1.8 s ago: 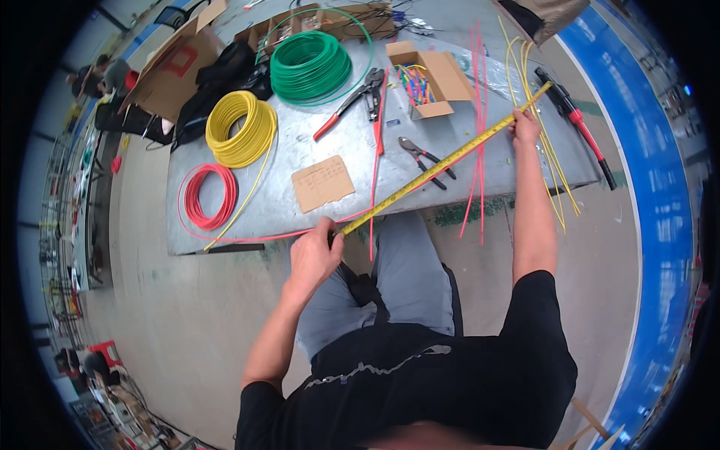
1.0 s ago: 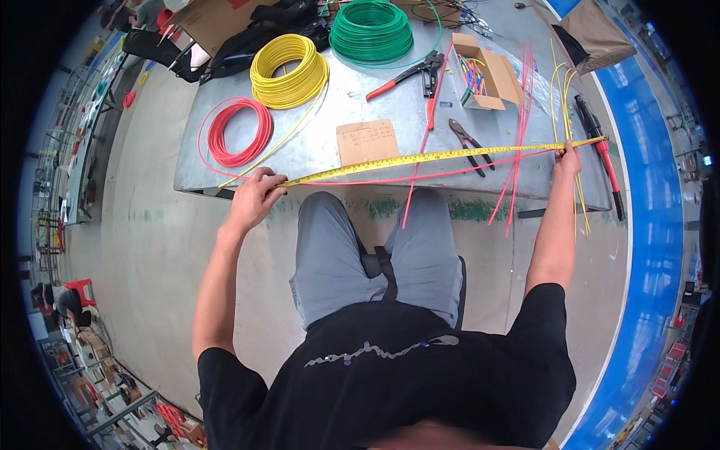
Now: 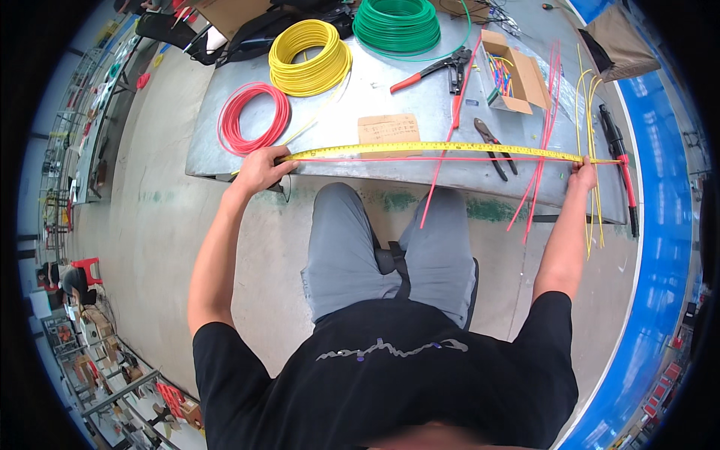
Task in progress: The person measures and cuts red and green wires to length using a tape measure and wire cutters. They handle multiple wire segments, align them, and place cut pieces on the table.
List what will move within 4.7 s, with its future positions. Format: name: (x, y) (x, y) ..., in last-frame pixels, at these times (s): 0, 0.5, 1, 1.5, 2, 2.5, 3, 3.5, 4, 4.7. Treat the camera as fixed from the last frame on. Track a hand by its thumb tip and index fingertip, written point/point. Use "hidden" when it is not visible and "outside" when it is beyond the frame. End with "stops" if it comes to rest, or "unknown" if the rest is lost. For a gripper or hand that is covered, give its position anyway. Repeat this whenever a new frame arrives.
tape measure: (281, 161) (282, 159) (290, 157) (296, 156) (294, 154) hidden hidden hidden hidden hidden
black-handled wire cutters: (494, 146) (494, 146) (494, 146) (494, 146) (494, 146) (511, 149) (346, 173) (344, 156) (342, 157) (347, 141)
red wire piece: (439, 159) (440, 160) (445, 161) (447, 161) (430, 138) (422, 128) (425, 120) (427, 118) (436, 121) (442, 122)
left hand: (295, 164)/(286, 162) (299, 163)/(287, 161) (312, 164)/(286, 164) (321, 161)/(287, 165) (320, 155)/(288, 164) (324, 148)/(292, 158) (326, 135)/(293, 148) (335, 133)/(297, 147) (337, 138)/(300, 146) (326, 125)/(295, 135)
right hand: (584, 154)/(585, 157) (587, 154)/(586, 157) (587, 153)/(586, 156) (587, 153)/(587, 156) (560, 134)/(556, 137) (505, 145)/(516, 153) (340, 189)/(349, 184) (336, 175)/(343, 164) (334, 174)/(346, 160) (339, 157)/(347, 157)

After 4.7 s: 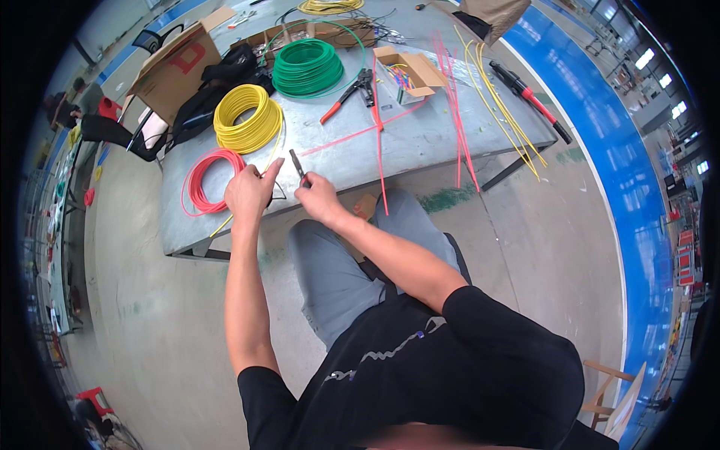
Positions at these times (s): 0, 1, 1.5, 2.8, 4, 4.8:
tape measure: hidden (297, 152) (289, 167) stops
black-handled wire cutters: (300, 172) (311, 146) stops
cardboard note: (364, 206) (364, 206) (364, 206) hidden hidden (333, 126)
red wire piece: (369, 129) (454, 145) (475, 139) (476, 119) stops
left hand: (280, 163)/(256, 183) (312, 147)/(294, 138) (343, 219)/(339, 219) (310, 256)/(306, 247) (313, 260)/(307, 255) (316, 209)/(312, 211)
right hand: (298, 189)/(304, 188) (410, 182)/(420, 188) (448, 168)/(454, 168) (377, 216)/(385, 220) (368, 216)/(375, 226) (346, 138)/(346, 125)

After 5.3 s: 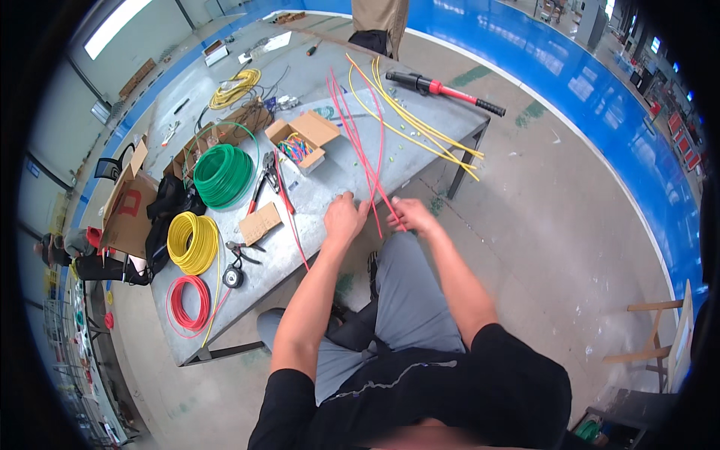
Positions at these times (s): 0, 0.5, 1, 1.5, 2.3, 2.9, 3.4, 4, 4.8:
red wire piece: (382, 146) (374, 128) hidden hidden hidden hidden hidden hidden hidden
bundle of red wires: (364, 161) (354, 164) (336, 83) (318, 69) (327, 18) (337, 69) (343, 94) (348, 120) (346, 136)
left hand: (368, 201)/(351, 198) (361, 195)/(363, 201) (357, 181)/(355, 190) (349, 165)/(351, 173) (332, 209)/(339, 223) (336, 266)/(347, 282) (343, 286)/(352, 301) (343, 298)/(351, 314) (343, 307)/(351, 322)
right hand: (392, 198)/(388, 208) (377, 178)/(373, 190) (323, 82)/(327, 101) (298, 108)/(314, 128) outside outside outside outside/(312, 1) (339, 20)/(319, 44)

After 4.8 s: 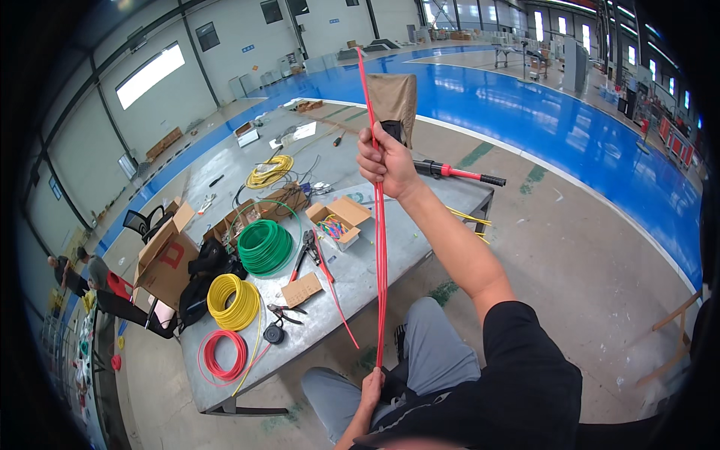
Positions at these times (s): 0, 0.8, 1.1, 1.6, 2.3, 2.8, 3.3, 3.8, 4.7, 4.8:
bundle of red wires: (380, 214) (387, 217) (389, 220) (388, 223) (382, 268) (391, 284) (397, 295) (396, 295) (389, 293) (388, 293)
left hand: (376, 367)/(383, 381) (376, 368)/(382, 384) (375, 368)/(383, 385) (375, 368)/(381, 385) (387, 360)/(397, 380) (391, 371)/(399, 388) (386, 387)/(396, 394) (369, 391)/(378, 388) (379, 394)/(385, 408) (380, 393)/(386, 407)
right hand: (378, 123)/(366, 141) (391, 126)/(374, 137) (394, 128)/(378, 137) (395, 130)/(371, 135) (379, 297)/(371, 297) (387, 293)/(383, 300) (394, 270)/(392, 277) (396, 269)/(393, 277) (387, 281)/(382, 287) (387, 286)/(380, 292)

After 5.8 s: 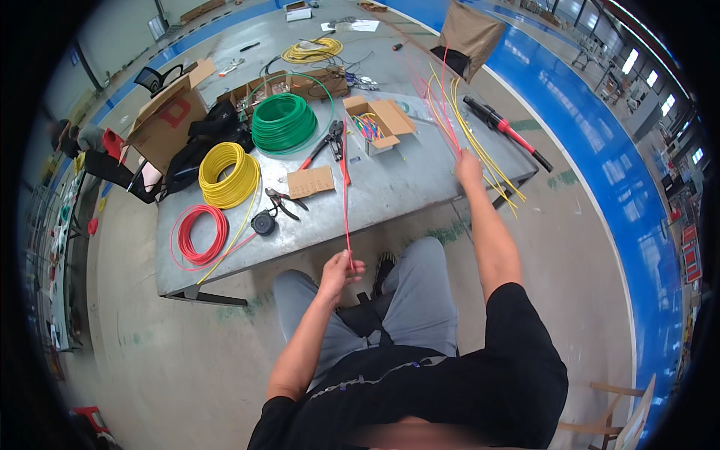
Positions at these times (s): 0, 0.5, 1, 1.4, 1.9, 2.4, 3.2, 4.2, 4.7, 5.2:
red wire coil: (202, 234) (202, 234) (202, 234) (202, 234) (202, 234) (202, 233) (184, 217) stops
red wire piece: (345, 200) (360, 204) (368, 206) (329, 188) (262, 186) (319, 111) hidden (283, 59) (283, 59) hidden
green wire: (331, 99) (331, 99) (331, 99) (331, 99) (331, 99) (331, 99) (336, 100) (296, 92) (198, 103) (141, 107)
left hand: (346, 252)/(354, 255) (369, 300)/(375, 307) (357, 332)/(364, 337) (329, 328)/(336, 327) (296, 300)/(300, 298) (220, 258)/(207, 244) (202, 226)/(196, 230) (261, 56)/(266, 57) (235, 43)/(249, 48) (123, 124)/(136, 111)
right hand: (457, 156)/(461, 151) (375, 228)/(368, 227) (367, 210)/(359, 213) (329, 193)/(322, 193) (285, 277)/(279, 270) (326, 148)/(325, 144) (334, 103)/(337, 104) (334, 97)/(318, 96) (360, 255)/(333, 246) (316, 156)/(320, 127)

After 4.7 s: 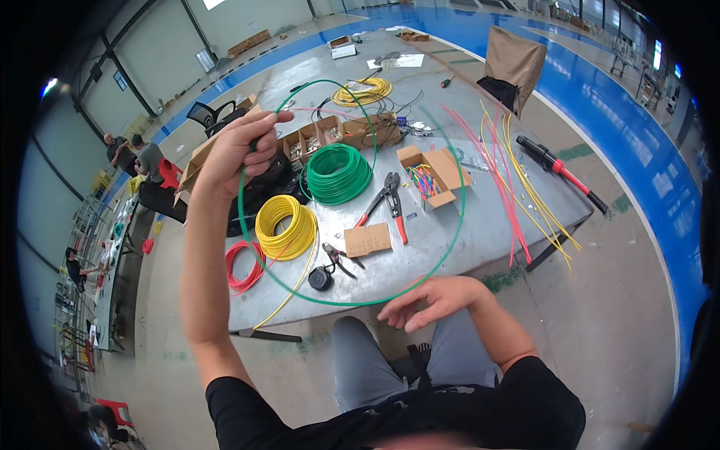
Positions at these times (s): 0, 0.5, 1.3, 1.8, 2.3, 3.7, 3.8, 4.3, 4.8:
green wire: (244, 180) (181, 208) (240, 14) (460, 126) (511, 110) (504, 183) (507, 176) (537, 227) (527, 274)
left hand: (273, 115)/(290, 117) (167, 220)/(179, 203) (130, 69)/(126, 57) outside (433, 196)/(431, 181) (414, 238)/(407, 238) (466, 207)/(457, 205) (438, 303)/(428, 303) (361, 347)/(356, 345)
right hand: (411, 327)/(386, 316) (370, 220)/(374, 188) (332, 92)/(325, 88) (416, 219)/(403, 230) (495, 141)/(476, 160) (560, 88)/(551, 109) (549, 90)/(542, 111) (620, 116)/(613, 125) (645, 149)/(641, 155)

